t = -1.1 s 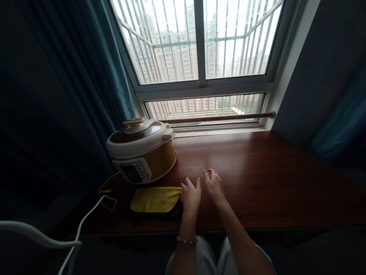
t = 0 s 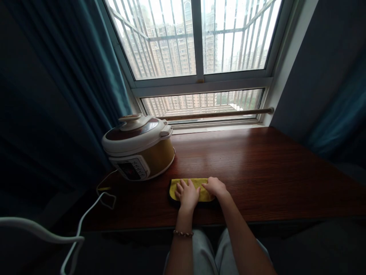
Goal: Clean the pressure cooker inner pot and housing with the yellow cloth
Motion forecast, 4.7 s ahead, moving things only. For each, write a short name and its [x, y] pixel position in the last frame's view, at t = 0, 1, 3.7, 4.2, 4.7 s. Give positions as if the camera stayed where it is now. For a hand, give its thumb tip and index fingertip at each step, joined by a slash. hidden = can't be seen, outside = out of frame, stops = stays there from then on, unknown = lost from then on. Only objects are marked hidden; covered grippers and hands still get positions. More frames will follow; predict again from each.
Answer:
yellow cloth with dark edging: [193, 190] [210, 191] stops
brown and white pressure cooker housing: [143, 159] [143, 159] [149, 162] [185, 151] [213, 151]
white-rimmed pressure cooker lid: [135, 131] [135, 131] [139, 132] [182, 123] [211, 123]
left hand: [199, 188]/[190, 181] [206, 191]/[196, 179] [100, 122]/[105, 125] [140, 112]/[145, 116] [172, 113]/[178, 122]
right hand: [203, 184]/[207, 187] [212, 191]/[218, 182] [170, 124]/[174, 130] [210, 111]/[213, 123] [237, 111]/[241, 123]

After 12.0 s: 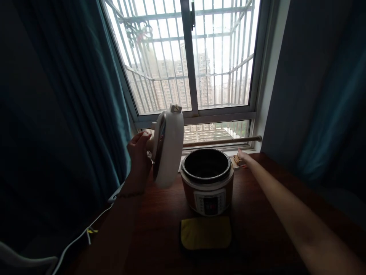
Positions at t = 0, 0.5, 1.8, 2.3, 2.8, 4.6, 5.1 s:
yellow cloth with dark edging: [206, 234] [206, 234] [206, 234] [206, 234] [206, 234] hidden [236, 159]
white-rimmed pressure cooker lid: [168, 147] hidden [134, 231] [131, 225] [134, 223] [126, 222] [126, 222]

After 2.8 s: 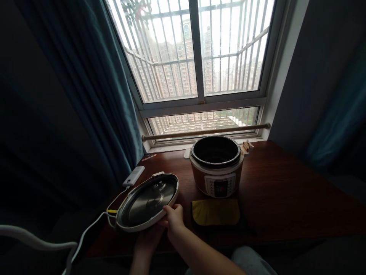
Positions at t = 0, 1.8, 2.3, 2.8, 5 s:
yellow cloth with dark edging: [216, 212] hidden [244, 146] [241, 141] [254, 133]
left hand: [143, 219]/[149, 213] [185, 146]/[186, 146] [188, 147]/[187, 148] [189, 144]/[187, 145] [188, 139]/[187, 143]

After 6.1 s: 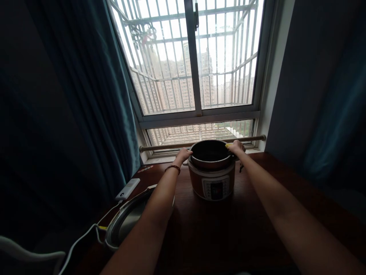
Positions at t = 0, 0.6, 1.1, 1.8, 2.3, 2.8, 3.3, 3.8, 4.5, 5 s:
yellow cloth with dark edging: [230, 147] [244, 161] [271, 188] [260, 216] [254, 206] [251, 206] [252, 212] [252, 213] [270, 212] [245, 221]
dark-lined inner pot: [210, 154] [212, 138] [229, 215] [230, 242] [225, 225] [224, 225] [223, 230] stops
left hand: [193, 148]/[191, 149] [188, 131]/[183, 136] [184, 191]/[181, 200] [195, 229]/[192, 239] [196, 216]/[193, 225] [196, 220]/[192, 228] [195, 227]/[191, 237] [195, 230]/[191, 240] [195, 232]/[190, 243] [192, 244]/[187, 232]

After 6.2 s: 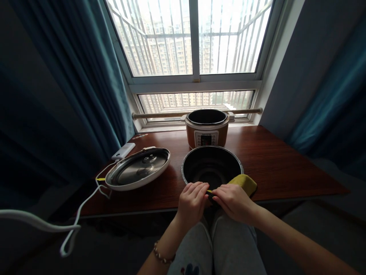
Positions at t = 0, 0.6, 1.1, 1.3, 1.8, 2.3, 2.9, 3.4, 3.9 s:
yellow cloth with dark edging: [239, 186] [238, 172] [220, 153] [212, 152] [219, 154] [233, 171] [224, 200] [219, 199] [193, 190]
left hand: [206, 196]/[211, 186] [204, 196]/[208, 196] [208, 199]/[207, 200] [208, 198]/[207, 199] [208, 197]/[208, 198] [208, 198]/[209, 198] [200, 200]/[206, 184] [243, 213]/[236, 191] [198, 192]/[199, 190]
right hand: [215, 198]/[214, 199] [230, 182]/[234, 191] [226, 157]/[223, 156] [218, 154]/[213, 153] [224, 157]/[221, 159] [240, 175]/[235, 179] [205, 189]/[202, 197] [234, 163]/[235, 154] [240, 170]/[237, 156]

